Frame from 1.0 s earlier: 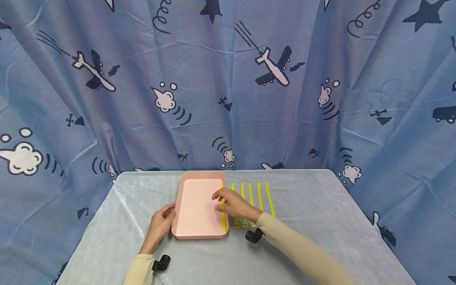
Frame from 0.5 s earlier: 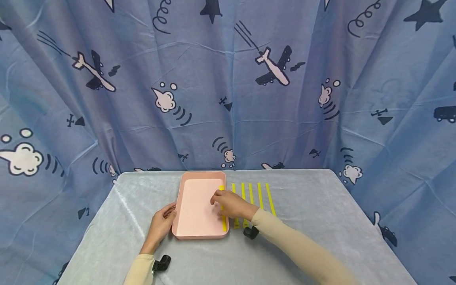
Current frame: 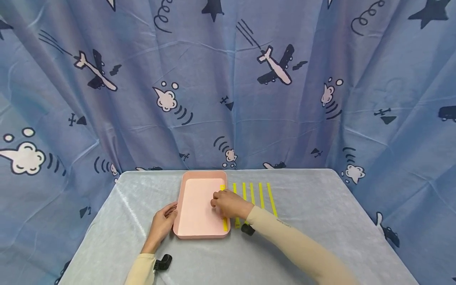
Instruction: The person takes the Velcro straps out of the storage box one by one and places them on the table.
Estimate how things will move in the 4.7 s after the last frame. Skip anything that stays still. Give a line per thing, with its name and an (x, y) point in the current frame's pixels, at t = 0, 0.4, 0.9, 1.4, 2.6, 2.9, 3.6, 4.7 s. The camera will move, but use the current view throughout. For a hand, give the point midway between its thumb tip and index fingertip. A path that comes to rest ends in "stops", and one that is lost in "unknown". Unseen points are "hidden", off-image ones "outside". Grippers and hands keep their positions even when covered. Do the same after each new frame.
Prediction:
yellow Velcro strap: (224, 208) (218, 209) (217, 209) (217, 210) (218, 196) (219, 200) (230, 194) (253, 197)
right hand: (225, 210) (221, 213) (221, 208) (219, 209) (223, 197) (226, 192) (237, 186) (260, 188)

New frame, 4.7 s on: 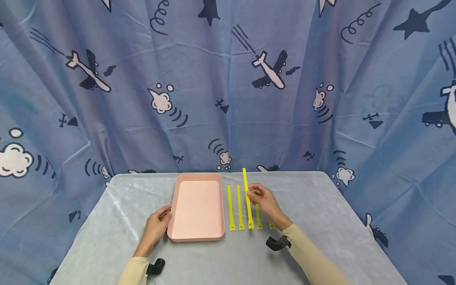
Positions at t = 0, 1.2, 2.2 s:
yellow Velcro strap: (247, 199) (273, 203) (278, 205)
right hand: (254, 190) (280, 193) (285, 197)

